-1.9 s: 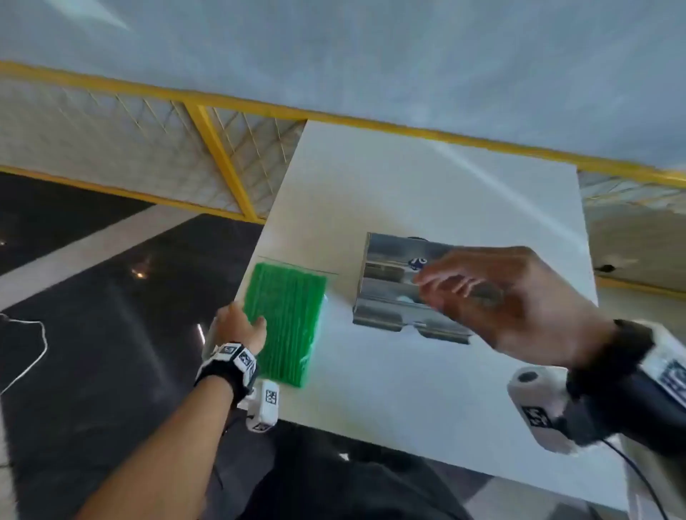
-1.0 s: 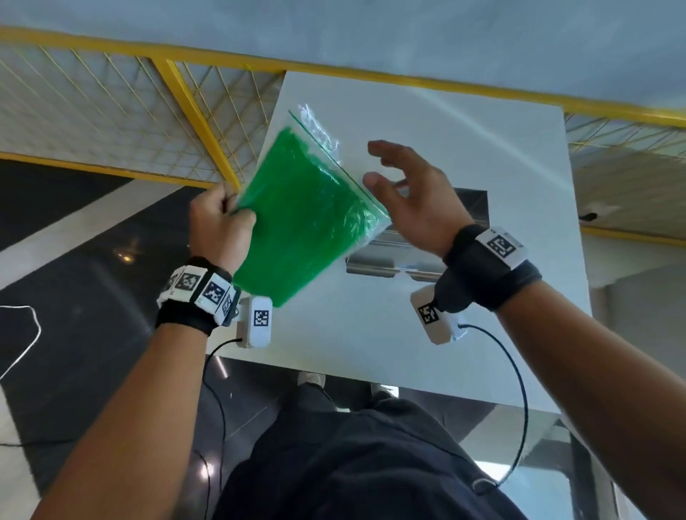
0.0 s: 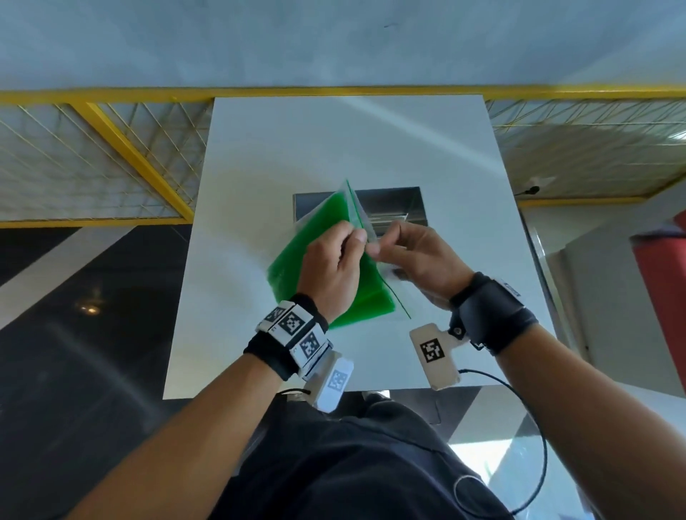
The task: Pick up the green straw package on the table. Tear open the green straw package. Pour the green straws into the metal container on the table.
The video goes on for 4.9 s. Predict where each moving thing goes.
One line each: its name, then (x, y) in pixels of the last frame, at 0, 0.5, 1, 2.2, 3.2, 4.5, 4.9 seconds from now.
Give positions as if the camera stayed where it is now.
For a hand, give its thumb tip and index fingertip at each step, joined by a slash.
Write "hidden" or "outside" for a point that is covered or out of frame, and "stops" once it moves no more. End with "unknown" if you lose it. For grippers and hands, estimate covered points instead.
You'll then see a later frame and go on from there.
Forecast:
clear plastic zip bag: (334, 257) (343, 258) (343, 253) (373, 230) (365, 233) (369, 214) (353, 224)
bundle of green straws: (330, 263) (340, 264) (343, 253) (374, 230) (365, 215) (381, 189) (361, 221)
left hand: (359, 232)/(356, 255) (333, 241)/(326, 247) (315, 205)/(304, 224) (351, 232)/(352, 232) (358, 209)/(353, 183) (352, 195)/(359, 187) (341, 200)/(342, 185)
right hand: (367, 251)/(389, 256) (387, 251)/(390, 232) (397, 216)/(390, 213) (428, 192)/(392, 185) (362, 227)/(354, 205) (381, 222)/(360, 197) (361, 228)/(338, 211)

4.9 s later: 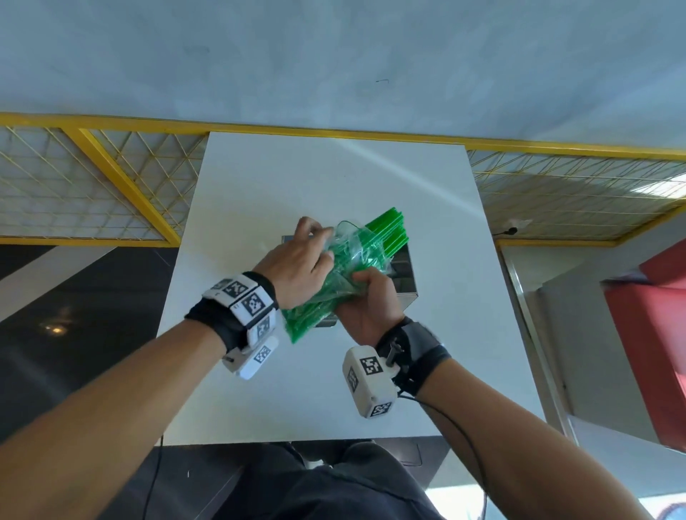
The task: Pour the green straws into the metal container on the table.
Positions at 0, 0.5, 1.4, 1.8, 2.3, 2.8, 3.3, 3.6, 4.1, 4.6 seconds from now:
clear plastic zip bag: (341, 273) (336, 273) (336, 258) (329, 261) (314, 259) (302, 255) (310, 240) (300, 237) (300, 254) (284, 248)
bundle of green straws: (348, 270) (337, 271) (337, 259) (327, 261) (314, 260) (304, 264) (310, 258) (340, 256) (330, 267) (328, 266)
left hand: (330, 251)/(331, 234) (344, 238)/(345, 247) (320, 199)/(317, 238) (323, 209)/(306, 234) (302, 264)/(313, 227) (285, 244)/(293, 232) (297, 235)/(301, 225) (291, 250)/(300, 214) (260, 245)/(283, 232) (243, 226)/(265, 222)
right hand: (348, 278)/(326, 260) (348, 276)/(320, 263) (347, 245)/(325, 289) (319, 271)/(329, 241) (334, 257)/(338, 247) (311, 258)/(320, 251) (318, 255)/(322, 251) (295, 271)/(298, 254) (333, 279)/(321, 240) (342, 279)/(322, 243)

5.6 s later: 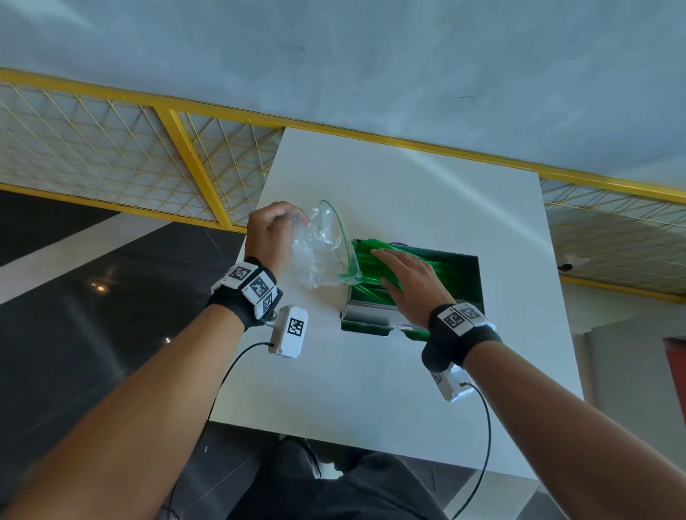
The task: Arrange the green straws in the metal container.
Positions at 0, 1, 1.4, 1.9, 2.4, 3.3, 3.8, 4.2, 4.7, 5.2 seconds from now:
clear plastic zip bag: (320, 249) (300, 287) (279, 283) stops
bundle of green straws: (384, 273) (381, 275) (391, 276) (398, 278) (399, 277) (393, 285) (399, 282) (397, 281) (396, 282) (391, 279)
left hand: (286, 227)/(309, 225) (294, 282)/(290, 259) (342, 251)/(340, 233) (358, 243)/(352, 232) (370, 235)/(361, 233) (354, 228)/(356, 229) (372, 245)/(348, 229) (356, 236)/(358, 229) (361, 258)/(356, 231) (356, 257)/(353, 235)
right hand: (384, 281)/(376, 249) (377, 295)/(378, 253) (422, 296)/(410, 257) (414, 288)/(406, 255) (416, 291)/(405, 251) (407, 293)/(399, 264) (415, 302)/(413, 260) (428, 289)/(410, 266) (412, 285)/(409, 278) (400, 303)/(379, 286)

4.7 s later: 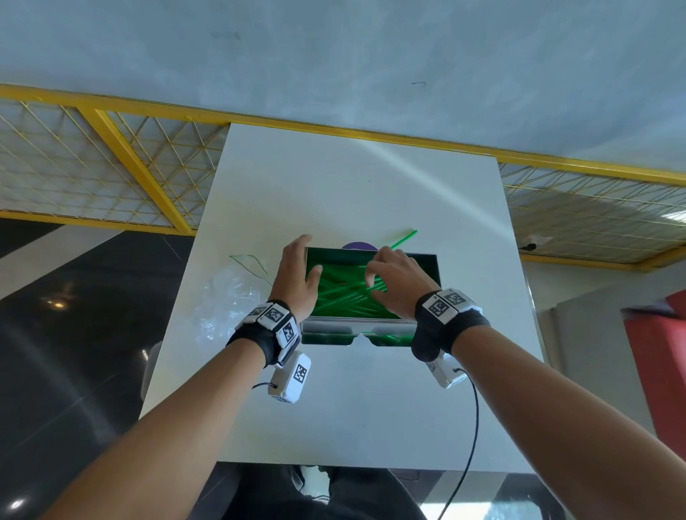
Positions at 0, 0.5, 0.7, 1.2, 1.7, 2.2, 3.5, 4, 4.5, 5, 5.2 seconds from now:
single green straw: (399, 242) (399, 242) (399, 242) (399, 242) (399, 242) hidden (370, 254) (355, 185) hidden hidden hidden
left hand: (316, 267)/(309, 238) (310, 266)/(307, 242) (308, 262)/(307, 241) (306, 259)/(305, 241) (305, 258)/(305, 241) (302, 254)/(304, 240) (304, 261)/(307, 249) (305, 257)/(310, 248) (306, 253)/(312, 244) (306, 259)/(309, 248) (308, 260)/(311, 247)
right hand: (372, 291)/(368, 284) (361, 311)/(339, 294) (359, 312)/(340, 304) (347, 288)/(339, 286) (378, 295)/(355, 279) (365, 248)/(357, 254) (391, 249)/(388, 247) (365, 196)/(361, 198) (366, 294)/(358, 273) (370, 294)/(348, 271) (379, 290)/(356, 263)

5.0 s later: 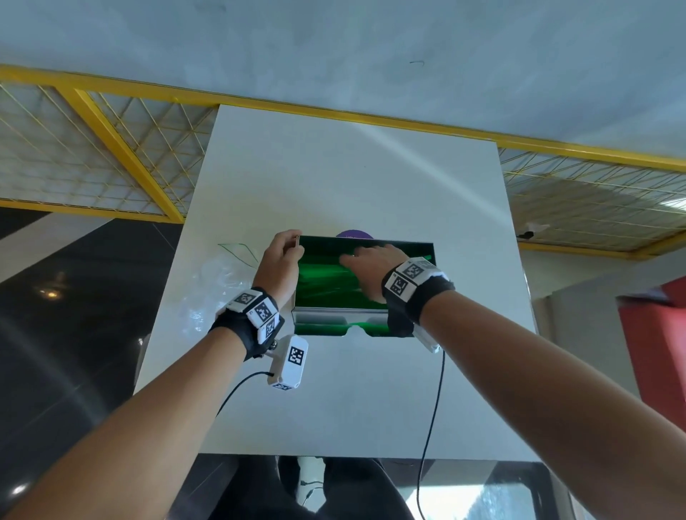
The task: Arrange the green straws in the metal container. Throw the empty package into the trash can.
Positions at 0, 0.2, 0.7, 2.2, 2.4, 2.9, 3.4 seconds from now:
clear plastic zip bag: (215, 288) (215, 288) (215, 288) (215, 288) (215, 288) (216, 287) (187, 279)
left hand: (300, 247)/(303, 235) (301, 248)/(304, 234) (302, 246)/(307, 232) (300, 247)/(305, 230) (299, 241)/(303, 218) (198, 289)/(193, 257) (130, 217)/(142, 241)
right hand: (366, 283)/(344, 259) (376, 279)/(352, 251) (387, 263)/(365, 258) (368, 265)/(357, 274) (348, 265)/(343, 272) (223, 299)/(213, 279) (171, 274)/(172, 288)

